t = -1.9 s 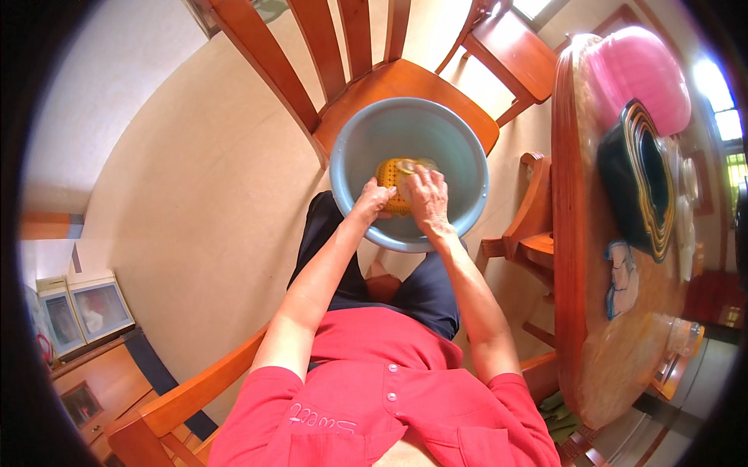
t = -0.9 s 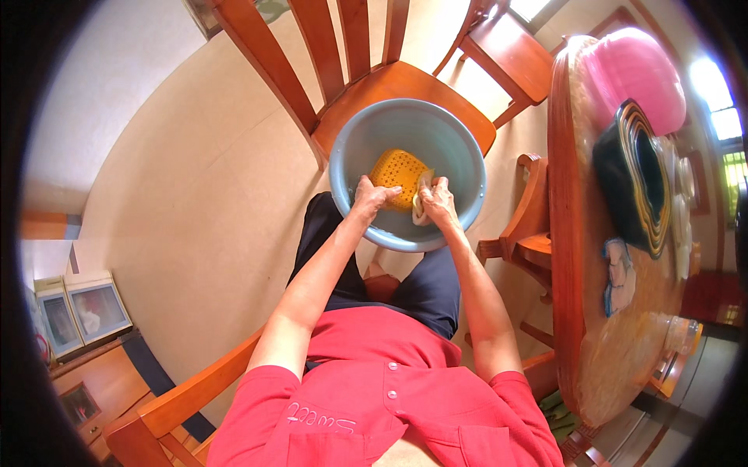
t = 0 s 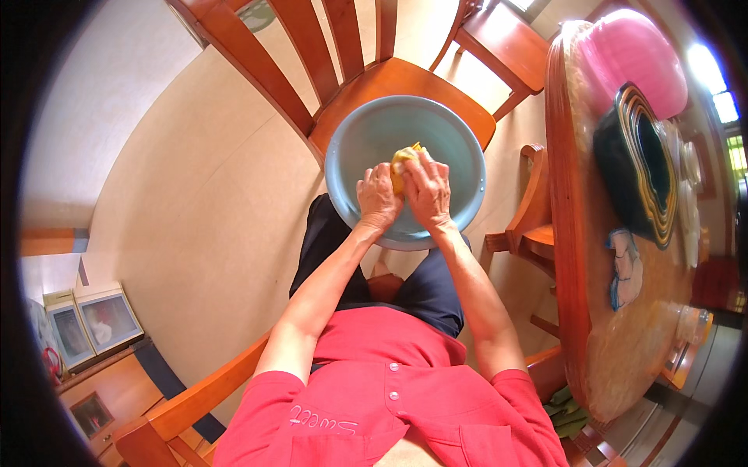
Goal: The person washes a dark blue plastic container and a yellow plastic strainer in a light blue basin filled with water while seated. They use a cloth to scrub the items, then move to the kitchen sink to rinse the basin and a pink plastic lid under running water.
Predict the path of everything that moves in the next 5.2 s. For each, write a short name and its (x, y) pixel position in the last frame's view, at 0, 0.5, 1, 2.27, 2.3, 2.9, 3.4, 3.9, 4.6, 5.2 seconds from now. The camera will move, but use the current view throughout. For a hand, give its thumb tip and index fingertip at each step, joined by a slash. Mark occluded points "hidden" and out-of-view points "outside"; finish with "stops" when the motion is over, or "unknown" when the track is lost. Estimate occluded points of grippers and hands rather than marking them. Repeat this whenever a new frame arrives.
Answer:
small yellow plastic strainer: (399, 177) (402, 169) (388, 168) (382, 163) (383, 163) (388, 170) (393, 174) (395, 163) (397, 170) (406, 174)
pale yellow dishcloth: (407, 160) (422, 159) (417, 193) (410, 199) (410, 200) (414, 165) (427, 182) (422, 195) (419, 173) (413, 179)
left hand: (395, 188)/(390, 170) (400, 188)/(389, 169) (392, 177)/(383, 175) (388, 170)/(359, 164) (387, 169)/(359, 164) (383, 175)/(361, 173) (387, 170)/(369, 160) (395, 182)/(364, 151) (391, 207)/(402, 190) (394, 184)/(385, 147)
right hand: (411, 173)/(410, 161) (428, 155)/(427, 150) (419, 176)/(422, 171) (410, 187)/(412, 181) (409, 188)/(411, 182) (415, 177)/(417, 172) (428, 174)/(430, 172) (428, 177)/(431, 175) (423, 182)/(423, 177) (410, 189)/(410, 183)

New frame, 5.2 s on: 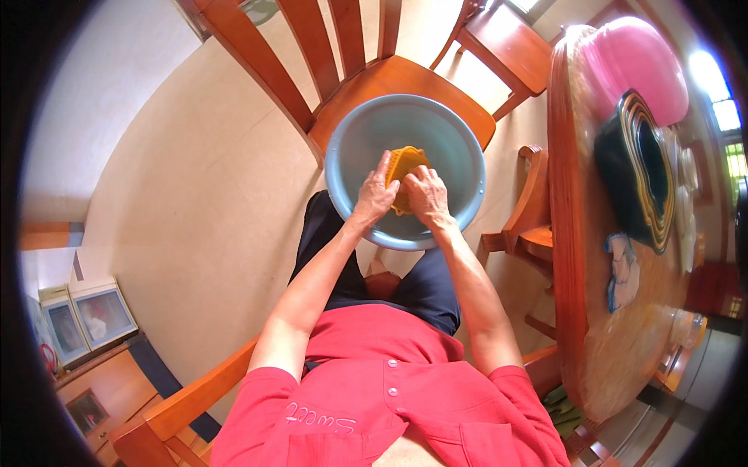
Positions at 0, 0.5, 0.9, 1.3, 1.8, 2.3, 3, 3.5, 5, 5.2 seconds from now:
small yellow plastic strainer: (407, 173) (405, 175) (413, 185) (409, 170) (386, 148) (370, 129) (411, 166) (424, 178) (421, 169) (422, 172)
pale yellow dishcloth: (413, 178) (408, 184) (403, 191) (407, 187) (427, 187) stops
white cloth with blue trim: (622, 272) (622, 272) (622, 272) (622, 272) (622, 272) (620, 263) (494, 198) (416, 183) (429, 192) (439, 191)
left hand: (394, 182)/(387, 145) (391, 190)/(384, 156) (391, 196)/(394, 167) (387, 185)/(390, 151) (372, 176)/(366, 140) (353, 153)/(351, 118) (398, 176)/(390, 156) (395, 171)/(392, 155) (414, 188)/(405, 148) (411, 205)/(417, 189)
right hand: (410, 188)/(410, 182) (406, 204)/(395, 194) (405, 190)/(402, 173) (408, 189)/(405, 183) (445, 207)/(441, 190) (616, 278)/(622, 263) (504, 209)/(522, 191) (399, 193)/(394, 173) (433, 191)/(430, 181) (444, 190)/(446, 182)

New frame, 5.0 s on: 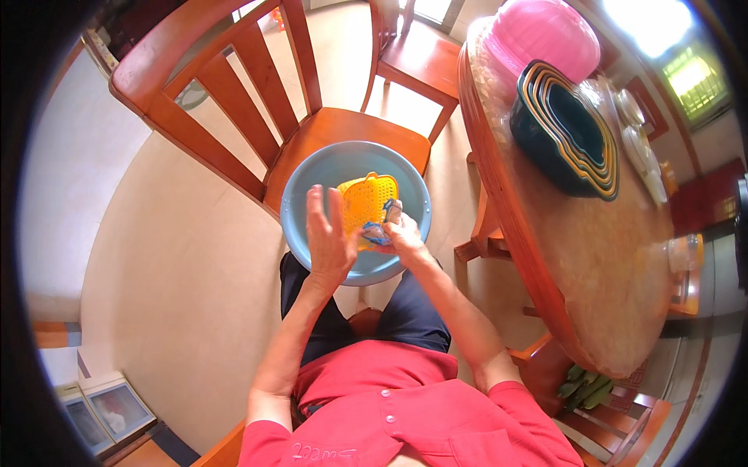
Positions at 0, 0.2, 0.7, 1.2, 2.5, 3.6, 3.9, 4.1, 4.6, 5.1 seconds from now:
small yellow plastic strainer: (367, 207) (367, 209) (360, 197) (353, 230) (351, 222) (351, 224) (351, 231) (359, 227) (339, 216) (412, 193)
white cloth with blue trim: (383, 225) (392, 222) (393, 205) (359, 193) (381, 214) (376, 229) (389, 222) (362, 217) (376, 219) (589, 235)
left hand: (359, 226)/(340, 193) (365, 242)/(365, 226) (346, 212)/(350, 215) (345, 212)/(354, 201) (327, 209)/(340, 199) (337, 209)/(358, 201) (330, 219)/(357, 210) (329, 220)/(366, 210) (298, 202)/(338, 191) (359, 173)/(411, 163)
right hand: (383, 223)/(379, 215) (393, 219)/(394, 211) (406, 218)/(397, 199) (362, 191)/(363, 176) (377, 182)/(364, 182) (377, 208)/(366, 206) (395, 197)/(387, 191) (352, 240)/(347, 228) (393, 229)/(381, 212) (616, 223)/(613, 201)

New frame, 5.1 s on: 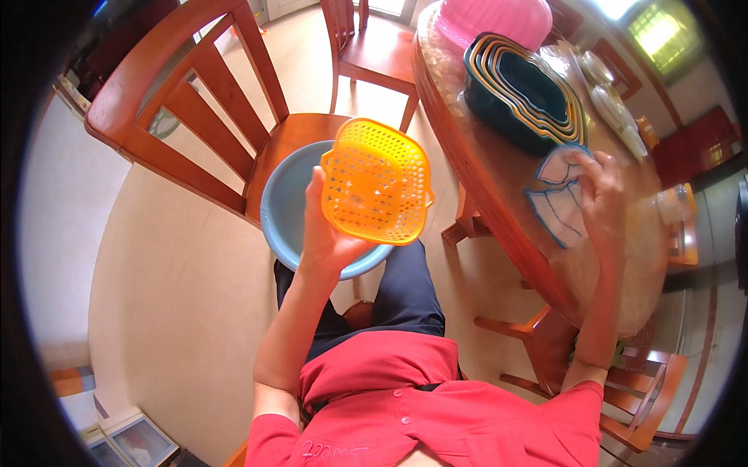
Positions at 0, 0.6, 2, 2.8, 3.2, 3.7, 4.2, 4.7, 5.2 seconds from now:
small yellow plastic strainer: (375, 182) (412, 195) (534, 87) stops
pale yellow dishcloth: hidden hidden (352, 213) (326, 215) (329, 213) (333, 215) (325, 211) (332, 219) (315, 222)
left hand: (315, 169)/(365, 152) (336, 168)/(412, 158) (299, 234)/(304, 232) (311, 220)/(313, 206) (302, 217)/(283, 211) (327, 214)/(310, 210) (320, 187)/(332, 204) (311, 206)/(310, 213) (311, 199)/(327, 211)
right hand: (586, 176)/(579, 154) (475, 244)/(462, 229) (369, 210)/(364, 194) (339, 214)/(343, 205) (369, 203)/(372, 195) (336, 225)/(331, 200) (308, 218)/(317, 211) (336, 212)/(341, 188) (323, 233)/(324, 231)

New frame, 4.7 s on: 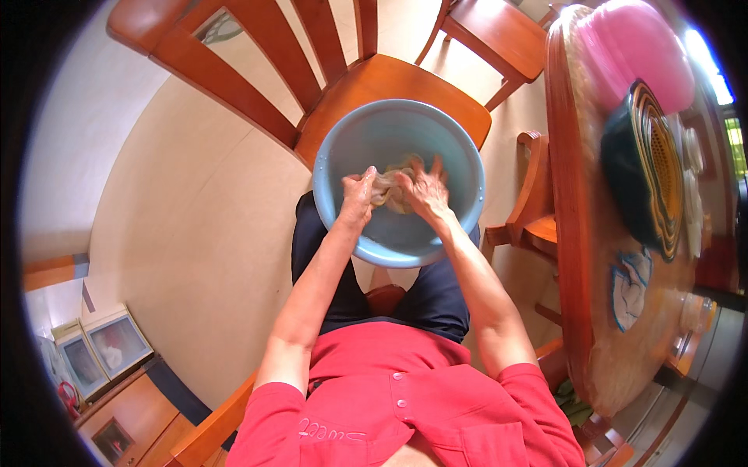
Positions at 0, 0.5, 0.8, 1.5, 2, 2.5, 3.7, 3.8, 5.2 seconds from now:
pale yellow dishcloth: (394, 187) (375, 187) (396, 196) (397, 183) (400, 187) (401, 194) hidden hidden (630, 302)
left hand: (376, 166)/(370, 170) (380, 159)/(391, 176) (391, 167)/(405, 178) (420, 191)/(410, 197) (411, 199)/(406, 198) (420, 203)/(410, 209) (336, 174)/(322, 154) (337, 177)/(325, 159) (299, 181)/(300, 174)
right hand: (401, 181)/(415, 157) (382, 205)/(384, 201) (405, 166)/(393, 163) (385, 176)/(376, 160) (396, 176)/(384, 169) (398, 173)/(391, 164) (409, 187)/(419, 184) (412, 187)/(423, 185) (552, 315)/(588, 289)

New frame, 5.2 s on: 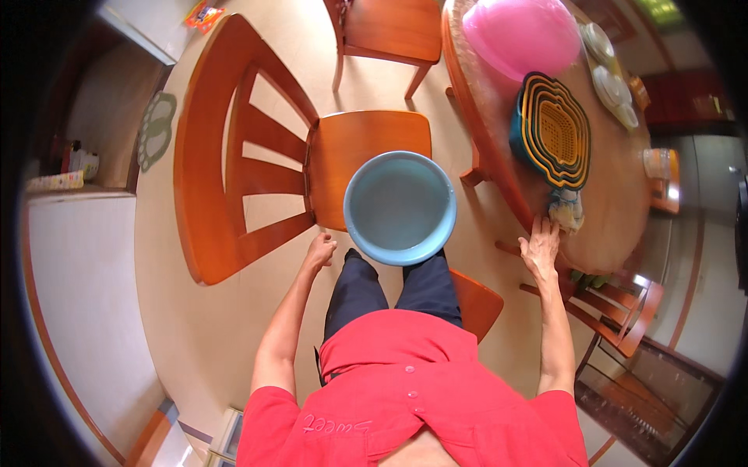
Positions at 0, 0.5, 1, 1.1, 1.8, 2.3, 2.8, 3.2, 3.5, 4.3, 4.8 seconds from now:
light blue plastic basin: (400, 208) (400, 208) (394, 213) (395, 213) (400, 209) (400, 182) (199, 185) (86, 238) (77, 219) (59, 133) hidden
left hand: (336, 243)/(329, 236) (347, 235)/(338, 228) (345, 216)/(339, 208) (347, 216)/(342, 210) (338, 237)/(340, 226) (330, 251)/(329, 232) (145, 311)/(151, 276) (91, 307)/(89, 299) (83, 282)/(82, 276) (55, 176)/(56, 174) (56, 133)/(56, 134)
right hand: (522, 240)/(537, 217) (443, 242)/(456, 225) (432, 222)/(446, 220) (433, 219)/(442, 218) (453, 198)/(455, 195) (484, 145)/(484, 137) outside (93, 140)/(109, 123) (88, 141)/(97, 132) unknown

